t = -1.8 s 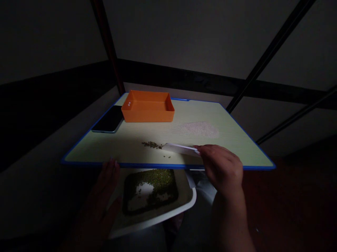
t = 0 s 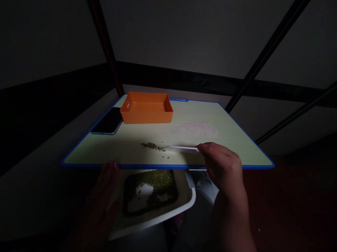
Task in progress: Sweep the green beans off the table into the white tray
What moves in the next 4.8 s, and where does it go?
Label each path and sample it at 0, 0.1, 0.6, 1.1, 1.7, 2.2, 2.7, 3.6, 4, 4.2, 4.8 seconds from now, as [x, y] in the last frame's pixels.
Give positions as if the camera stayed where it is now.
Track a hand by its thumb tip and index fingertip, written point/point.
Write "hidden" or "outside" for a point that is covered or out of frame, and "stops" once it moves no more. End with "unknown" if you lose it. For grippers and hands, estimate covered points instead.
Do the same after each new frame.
white plastic scraper: [184, 148] [185, 149] [186, 152] [185, 153] [179, 159] [184, 158] [176, 162] [177, 155] [177, 155] [177, 154] [175, 153]
right hand: [205, 151]/[194, 150] [206, 152]/[196, 151] [207, 155]/[197, 153] [205, 155]/[196, 154] [202, 161]/[193, 162] [209, 161]/[200, 161] [197, 170]/[191, 168] [191, 172]/[184, 166] [192, 168]/[188, 167] [193, 167]/[188, 166] [190, 166]/[184, 164]

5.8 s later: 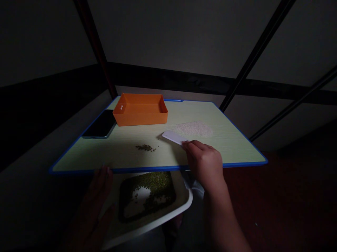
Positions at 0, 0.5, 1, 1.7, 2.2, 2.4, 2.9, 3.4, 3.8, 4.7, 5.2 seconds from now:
white plastic scraper: [175, 138] [173, 139] [172, 139] [165, 155] [177, 151] [178, 153] [175, 153] [177, 150] [170, 148] [179, 155] [177, 161]
right hand: [187, 148]/[181, 145] [187, 146]/[183, 144] [187, 147]/[180, 143] [186, 158]/[177, 159] [198, 158]/[190, 152] [198, 159]/[190, 154] [197, 156]/[188, 152] [198, 153]/[189, 148] [190, 152]/[180, 149] [200, 156]/[191, 157] [197, 159]/[189, 161]

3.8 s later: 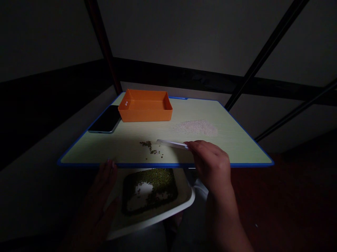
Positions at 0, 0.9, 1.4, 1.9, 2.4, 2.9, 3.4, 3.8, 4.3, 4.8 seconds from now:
white plastic scraper: [175, 144] [184, 152] [181, 157] [182, 157] [182, 158] [177, 158] [183, 153] [170, 166] [169, 162] [174, 153]
right hand: [194, 149]/[184, 146] [205, 154]/[196, 155] [201, 157]/[194, 158] [204, 156]/[196, 158] [206, 158]/[198, 159] [200, 160]/[192, 160] [207, 156]/[198, 155] [193, 172]/[183, 168] [191, 177]/[180, 170] [189, 172]/[181, 162]

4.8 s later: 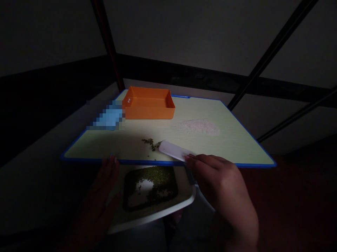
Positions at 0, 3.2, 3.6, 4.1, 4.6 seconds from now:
white plastic scraper: [176, 151] [156, 150] [171, 142] [183, 145] [179, 146]
right hand: [191, 170]/[183, 160] [180, 154]/[168, 154] [193, 147]/[181, 144] [205, 147]/[197, 144] [200, 148]/[191, 144]

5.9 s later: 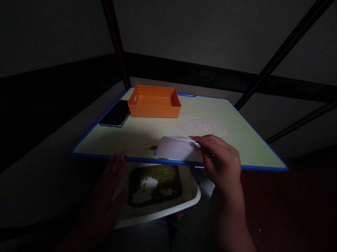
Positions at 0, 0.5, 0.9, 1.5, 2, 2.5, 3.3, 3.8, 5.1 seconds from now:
white plastic scraper: [179, 149] [173, 144] [171, 145] [190, 145] [192, 141] [199, 141] [190, 146] [173, 162] [191, 152]
right hand: [201, 146]/[188, 143] [193, 135]/[181, 130] [189, 133]/[179, 131] [209, 135]/[202, 134] [212, 133]/[206, 132] [222, 140]/[215, 140] [213, 150]/[205, 146] [196, 182]/[181, 173] [208, 178]/[193, 163]

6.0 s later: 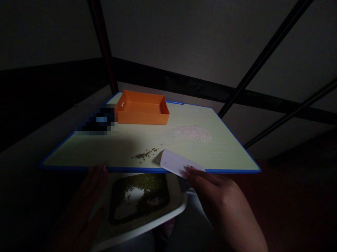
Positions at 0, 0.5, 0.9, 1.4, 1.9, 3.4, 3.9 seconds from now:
white plastic scraper: [179, 164] [174, 152] [171, 156] [172, 156] [173, 158] [172, 153] [176, 158]
right hand: [196, 186]/[182, 176] [189, 166]/[182, 161] [190, 169]/[180, 164] [193, 172]/[180, 162] [194, 172]/[181, 164] [192, 158]/[180, 157] [196, 164]/[185, 164]

